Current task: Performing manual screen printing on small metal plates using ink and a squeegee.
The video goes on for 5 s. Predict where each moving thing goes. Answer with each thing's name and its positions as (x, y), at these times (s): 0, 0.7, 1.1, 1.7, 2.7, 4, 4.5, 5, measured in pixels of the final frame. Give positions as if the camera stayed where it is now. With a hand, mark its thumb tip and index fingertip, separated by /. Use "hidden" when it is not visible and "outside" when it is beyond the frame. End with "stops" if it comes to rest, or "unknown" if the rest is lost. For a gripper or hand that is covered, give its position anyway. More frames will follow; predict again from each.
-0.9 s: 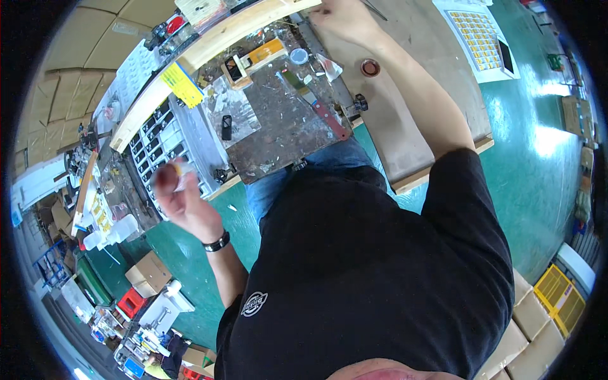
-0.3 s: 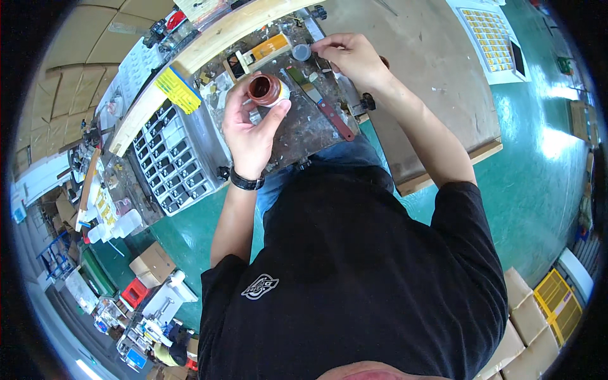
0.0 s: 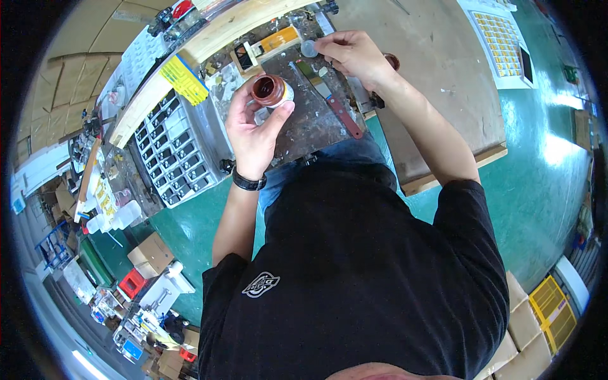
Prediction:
small brown ink bottle with white label: (273, 92) (280, 101) (279, 100) (316, 118) (338, 131) (303, 117) (295, 126) (292, 131)
round translucent white bottle plug: (310, 47) (285, 88) (287, 91) (328, 123) (348, 138) hidden hidden hidden
brown screw cap: (391, 62) (391, 62) (391, 62) (391, 62) (391, 62) (324, 109) (318, 111) (304, 116)
left hand: (291, 109)/(263, 79) (299, 114)/(276, 82) (298, 112)/(277, 81) (318, 130)/(313, 94) (328, 135)/(338, 109) (311, 132)/(302, 95) (309, 143)/(298, 102) (310, 152)/(295, 108)
right hand: (320, 50)/(315, 50) (307, 98)/(295, 92) (315, 95)/(298, 92) (322, 125)/(299, 66) (343, 144)/(311, 84) (340, 122)/(310, 94) (324, 135)/(323, 111) (300, 131)/(311, 109)

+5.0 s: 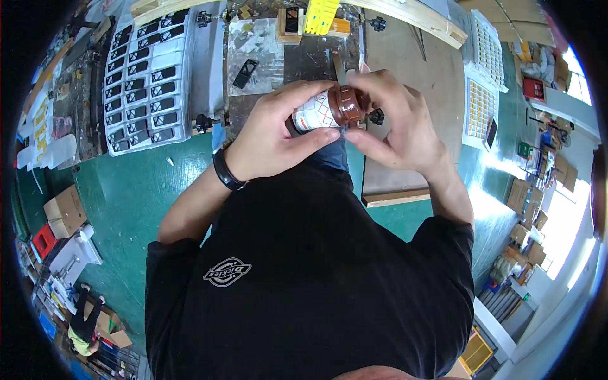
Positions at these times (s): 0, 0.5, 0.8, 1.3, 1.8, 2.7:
small brown ink bottle with white label: (319, 110) (332, 110) (321, 124) (314, 149) (264, 127) (64, 93)
brown screw cap: (349, 103) (362, 108) (354, 121) (332, 152) (280, 113) (61, 89)
left hand: (325, 137)/(336, 91) (336, 130)/(348, 84) (325, 148)/(341, 103) (318, 175)/(337, 142) (281, 142)/(272, 103) (71, 82)/(66, 99)
right hand: (346, 114)/(355, 100) (358, 114)/(352, 92) (349, 142)/(352, 99) (325, 156)/(323, 129) (274, 110)/(276, 92) (343, 123)/(341, 98)

